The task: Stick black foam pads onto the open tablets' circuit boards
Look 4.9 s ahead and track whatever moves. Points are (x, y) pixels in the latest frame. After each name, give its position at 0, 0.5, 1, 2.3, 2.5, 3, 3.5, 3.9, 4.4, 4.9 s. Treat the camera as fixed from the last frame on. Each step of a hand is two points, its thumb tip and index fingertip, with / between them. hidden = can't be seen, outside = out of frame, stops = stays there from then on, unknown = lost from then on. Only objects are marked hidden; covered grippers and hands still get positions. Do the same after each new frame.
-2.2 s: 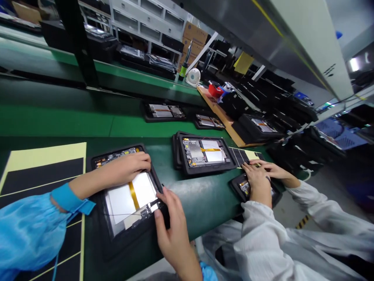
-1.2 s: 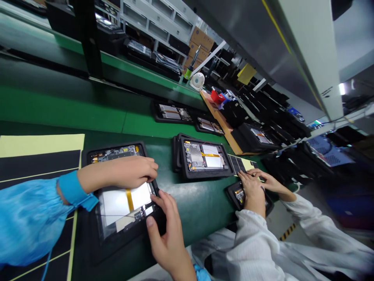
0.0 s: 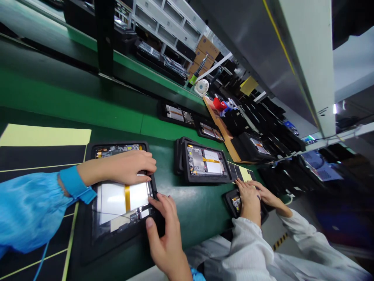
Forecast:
left hand: (150, 176)/(144, 178) (146, 171)/(143, 177) (149, 166)/(148, 171) (144, 166)/(152, 167) (145, 166)/(150, 167) (147, 164)/(150, 167) (146, 165)/(150, 168) (147, 166)/(150, 168) (147, 164)/(152, 165) (143, 138)/(147, 139)
right hand: (151, 221)/(158, 196) (150, 185)/(149, 183) (146, 180)/(149, 179) (150, 177)/(146, 171) (150, 175)/(146, 172) (151, 176)/(148, 179) (150, 177)/(146, 179) (149, 174)/(146, 169) (137, 203)/(141, 183) (154, 195)/(152, 191)

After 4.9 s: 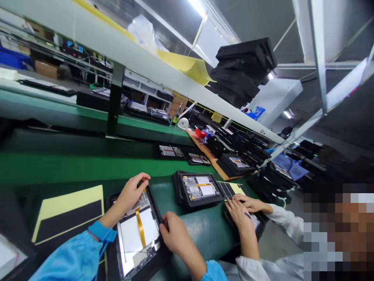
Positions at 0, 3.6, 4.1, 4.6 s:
open tablet in black tray: (137, 230) hidden hidden (54, 149)
open tablet in black tray: (171, 151) (196, 157) (198, 166) (202, 184)
left hand: (149, 182)/(151, 182) (192, 149)/(189, 149) unknown
right hand: (162, 230)/(161, 226) (221, 217)/(221, 211) unknown

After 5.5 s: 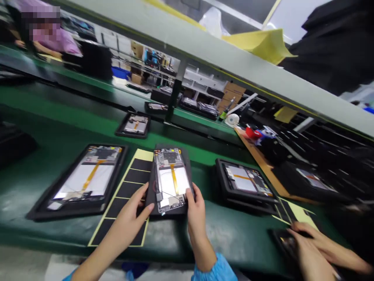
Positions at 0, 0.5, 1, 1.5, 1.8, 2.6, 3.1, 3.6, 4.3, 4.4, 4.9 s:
open tablet on black foam sheet: (171, 180) (185, 189) (187, 189) (185, 186) (184, 186) (182, 181) stops
left hand: (148, 200)/(146, 184) (173, 205)/(169, 203) (183, 202)/(183, 200) (196, 218)/(201, 217) (189, 211)/(195, 212) (191, 208)/(194, 215) stops
right hand: (187, 187)/(187, 182) (207, 208)/(204, 198) (188, 202)/(190, 188) (207, 204)/(206, 207) (203, 209)/(202, 212) (203, 210)/(202, 212) (198, 211)/(195, 211) (196, 211)/(195, 211) (202, 212)/(206, 203) (202, 209)/(208, 201) (151, 174)/(144, 173)

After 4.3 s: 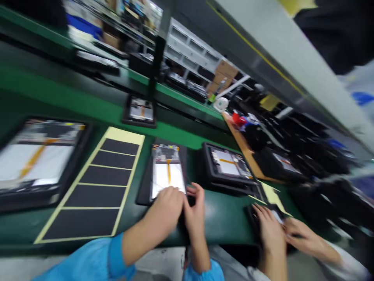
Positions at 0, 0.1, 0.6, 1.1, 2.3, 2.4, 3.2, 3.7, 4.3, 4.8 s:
small black foam pad: hidden hidden hidden (110, 140) (110, 140) (110, 140) (109, 139) (108, 140) (132, 116) (185, 187)
right hand: (182, 194)/(188, 185) (183, 191)/(189, 183) (122, 156)/(113, 155) (111, 140)/(105, 140) (109, 138)/(104, 137) (109, 138)/(104, 138) (109, 138)/(104, 138) (110, 139)/(106, 139) (129, 116)/(129, 115) (186, 198)/(186, 188)

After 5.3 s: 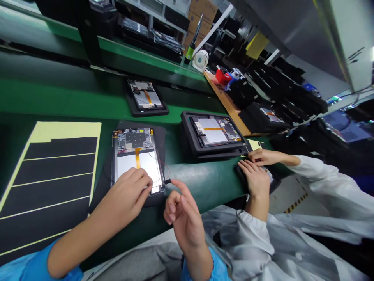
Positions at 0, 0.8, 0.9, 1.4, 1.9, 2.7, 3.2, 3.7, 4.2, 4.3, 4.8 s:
small black foam pad: (168, 182) (166, 181) (163, 182) (161, 181) (158, 184) (157, 183) (160, 184) (158, 184) (158, 183) (159, 183) hidden
left hand: (150, 184)/(150, 191) (149, 188)/(151, 192) (149, 192)/(153, 191) (145, 201)/(159, 193) (148, 199)/(158, 193) (149, 198)/(157, 192) (149, 196)/(160, 187) (155, 196)/(161, 189) (151, 196)/(160, 190) (150, 195)/(159, 191) (147, 195)/(159, 191)
right hand: (180, 193)/(170, 182) (186, 197)/(170, 179) (186, 197)/(168, 180) (184, 194)/(166, 179) (177, 197)/(163, 182) (174, 197)/(162, 182) (166, 201)/(161, 183) (162, 204)/(161, 184) (166, 200)/(160, 182) (167, 200)/(161, 183) (171, 195)/(166, 181)

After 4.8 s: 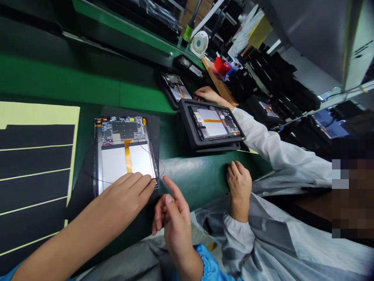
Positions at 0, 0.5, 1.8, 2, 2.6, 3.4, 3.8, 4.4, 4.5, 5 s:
open tablet on black foam sheet: (125, 154) (125, 154) (125, 154) (125, 154) (125, 154) (125, 154) (125, 154) (125, 154) (125, 154) (127, 164)
small black foam pad: hidden hidden hidden hidden hidden (42, 121) (34, 124) (92, 34) (149, 38) (174, 160)
left hand: (139, 193)/(153, 187) (139, 192)/(153, 185) (138, 192)/(149, 185) (138, 190)/(150, 185) (151, 189)/(151, 183) (66, 168)/(61, 152) (59, 151)/(43, 134) (51, 150)/(45, 132) (64, 151)/(75, 134) (145, 155)/(159, 166)
right hand: (168, 193)/(161, 177) (157, 170)/(155, 172) (155, 189)/(148, 182) (152, 188)/(147, 182) (148, 168)/(133, 166) (42, 121)/(30, 127) (40, 123)/(30, 125) (92, 49)/(82, 31) (145, 71)/(139, 45) (176, 179)/(177, 163)

